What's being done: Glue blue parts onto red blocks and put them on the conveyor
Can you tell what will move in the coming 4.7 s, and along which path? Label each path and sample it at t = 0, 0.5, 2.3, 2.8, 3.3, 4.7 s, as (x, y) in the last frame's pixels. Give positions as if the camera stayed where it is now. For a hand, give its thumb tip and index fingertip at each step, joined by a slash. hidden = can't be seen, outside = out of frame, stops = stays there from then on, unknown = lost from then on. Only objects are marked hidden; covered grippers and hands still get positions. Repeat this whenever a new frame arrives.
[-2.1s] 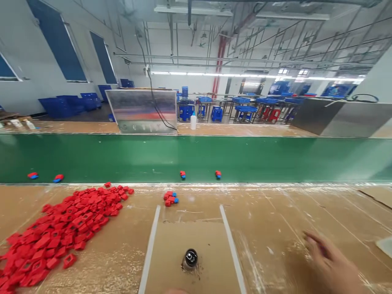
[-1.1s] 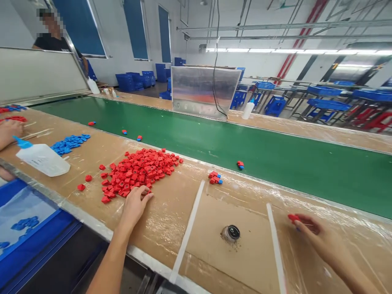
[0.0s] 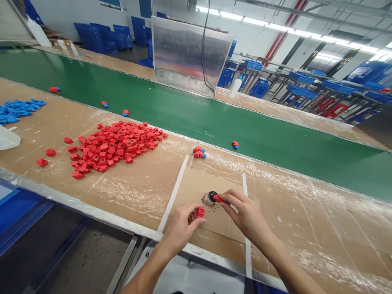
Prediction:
red block with blue part: (235, 145) (235, 145) (235, 145) (235, 145) (280, 132) (224, 198)
small red block: hidden hidden hidden hidden (149, 175) (203, 218)
left hand: (204, 219)/(206, 212) (209, 224)/(207, 219) (137, 169)/(133, 165) unknown

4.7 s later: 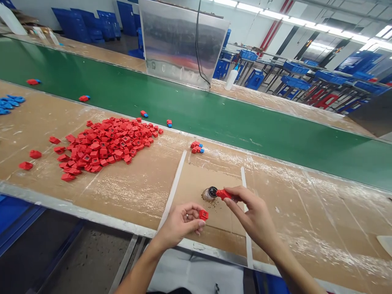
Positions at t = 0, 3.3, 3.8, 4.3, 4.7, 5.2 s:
red block with blue part: (169, 123) (169, 123) (169, 123) (169, 123) (217, 127) (246, 153)
left hand: (206, 222)/(205, 215) (205, 215)/(197, 220) unknown

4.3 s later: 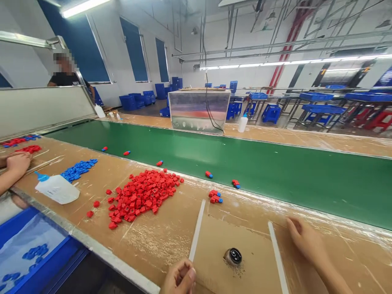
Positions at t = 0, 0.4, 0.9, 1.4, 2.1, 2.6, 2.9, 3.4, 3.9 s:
red block with blue part: (236, 184) (235, 185) (261, 217) outside (266, 265) (235, 258) (232, 255) (233, 259) (229, 270)
small red block: hidden hidden hidden (170, 225) (204, 253) (226, 272) (227, 268) (232, 277) (232, 278)
right hand: (289, 219)/(286, 221) (238, 183)/(240, 183) (266, 214)/(265, 219) outside (271, 271)/(265, 257) (248, 261)/(244, 258) (244, 263)/(240, 261) (252, 270)/(248, 258) (244, 283)/(238, 272)

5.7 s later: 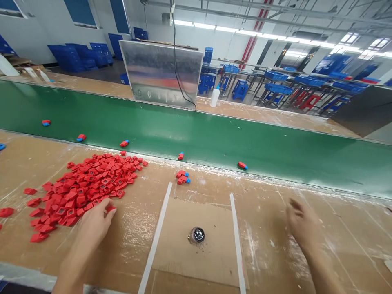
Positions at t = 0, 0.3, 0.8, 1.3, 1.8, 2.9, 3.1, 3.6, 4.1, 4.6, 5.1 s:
red block with blue part: (243, 166) (245, 167) (253, 210) (255, 254) (225, 246) (204, 250) (205, 252) (204, 248) (210, 248) (206, 269) (201, 271)
small red block: (110, 209) (115, 222) (128, 218) (125, 233) (144, 240) (185, 257) (185, 252) (191, 257) (194, 261) (195, 264) (195, 267)
left hand: (114, 208)/(114, 206) (115, 222)/(120, 217) (134, 217)/(133, 218) (127, 234)/(129, 218) (147, 244)/(146, 242) (189, 265)/(191, 259) (190, 263)/(191, 253) (196, 267)/(197, 260) (198, 272)/(200, 260) (198, 276)/(203, 265) (197, 279)/(206, 265)
right hand: (272, 191)/(275, 187) (244, 166)/(242, 163) (254, 203)/(253, 195) (258, 254)/(252, 237) (227, 251)/(221, 236) (208, 251)/(204, 249) (208, 251)/(203, 249) (209, 250)/(204, 248) (213, 244)/(209, 236) (210, 266)/(207, 252) (205, 275)/(200, 267)

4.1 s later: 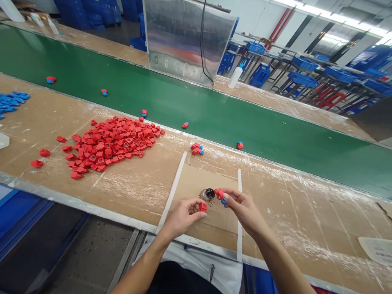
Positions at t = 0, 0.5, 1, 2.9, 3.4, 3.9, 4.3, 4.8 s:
red block with blue part: (220, 196) (217, 208) (211, 210) hidden hidden hidden hidden hidden
red block with blue part: (239, 145) (239, 145) (239, 145) (239, 145) (228, 119) hidden hidden hidden
red block with blue part: (185, 125) (185, 125) (185, 125) (185, 125) (223, 119) (222, 149) (221, 168) (221, 168)
red block with blue part: (144, 114) (144, 114) (144, 114) (144, 114) (144, 114) (144, 114) (185, 120) (208, 132)
small red block: hidden hidden hidden (127, 154) (125, 162) (132, 163) (145, 171) (151, 177)
left hand: (206, 214)/(208, 208) (206, 216)/(210, 211) (206, 217)/(212, 211) (134, 153)/(128, 153) (130, 159)/(128, 161) (136, 162)/(136, 159) (145, 173)/(148, 168) (152, 179)/(157, 172)
right hand: (223, 194)/(218, 191) (220, 207)/(215, 201) (213, 214)/(209, 210) unknown

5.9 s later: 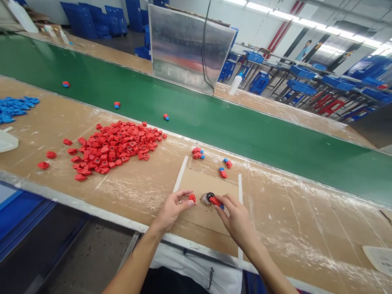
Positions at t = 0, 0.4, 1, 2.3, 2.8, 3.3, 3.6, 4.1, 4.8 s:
red block with blue part: (216, 202) (210, 201) (218, 197) (214, 216) hidden hidden hidden hidden hidden
red block with blue part: (166, 117) (166, 117) (166, 117) (166, 117) (166, 117) (166, 117) (166, 117) (200, 124) (210, 172)
small red block: (192, 198) (190, 198) (203, 208) (204, 216) hidden hidden hidden hidden hidden
small red block: hidden hidden hidden hidden hidden (153, 161) (150, 164) (163, 186) (190, 199)
left hand: (194, 201)/(194, 191) (191, 200)/(193, 195) (207, 214)/(208, 208) (205, 222)/(211, 218) (143, 161)/(143, 155) (155, 164)/(151, 162) (154, 166)/(151, 166) (163, 190)/(166, 187) (192, 203)/(193, 197)
right hand: (217, 203)/(214, 199) (215, 203)/(211, 200) (222, 202)/(220, 196) (210, 219)/(206, 214) unknown

